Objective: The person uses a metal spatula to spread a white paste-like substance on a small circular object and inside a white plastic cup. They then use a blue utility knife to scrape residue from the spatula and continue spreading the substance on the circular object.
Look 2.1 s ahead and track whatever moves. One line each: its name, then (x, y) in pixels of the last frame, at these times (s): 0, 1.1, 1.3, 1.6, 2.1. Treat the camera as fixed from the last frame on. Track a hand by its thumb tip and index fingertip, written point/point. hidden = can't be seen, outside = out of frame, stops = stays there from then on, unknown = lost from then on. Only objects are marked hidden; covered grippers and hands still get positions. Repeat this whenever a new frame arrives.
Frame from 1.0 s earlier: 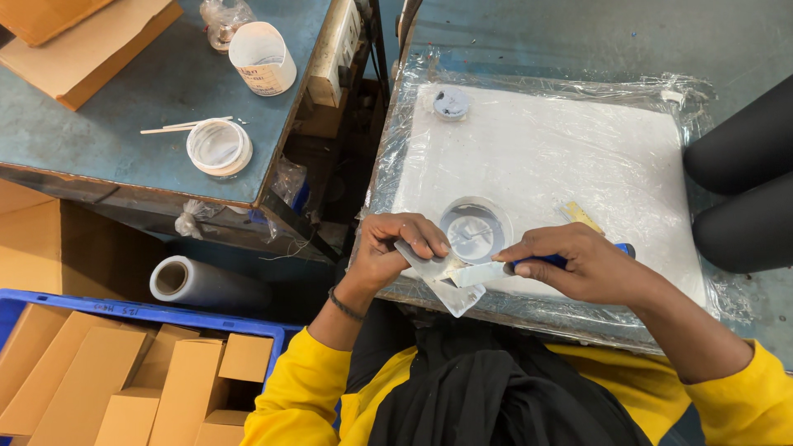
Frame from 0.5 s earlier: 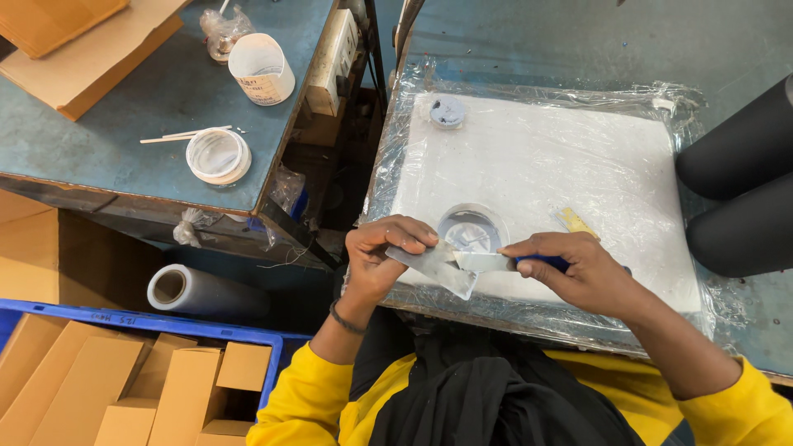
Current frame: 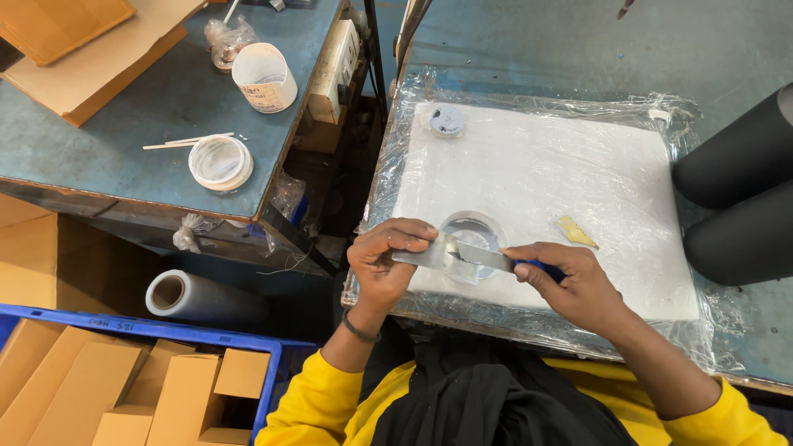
flat metal spatula: (434, 258) (438, 235) (437, 236) (408, 241) (418, 269)
blue utility knife: (518, 265) (539, 260) (555, 244) (536, 238) (501, 103)
left hand: (421, 248)/(423, 248) (421, 244)/(423, 242) (421, 246)/(424, 243) (395, 250)/(395, 244) (403, 277)/(402, 271)
right hand: (517, 273)/(507, 256) (546, 266)/(533, 248) (561, 256)/(549, 236) (542, 245)/(530, 226) (503, 112)/(499, 99)

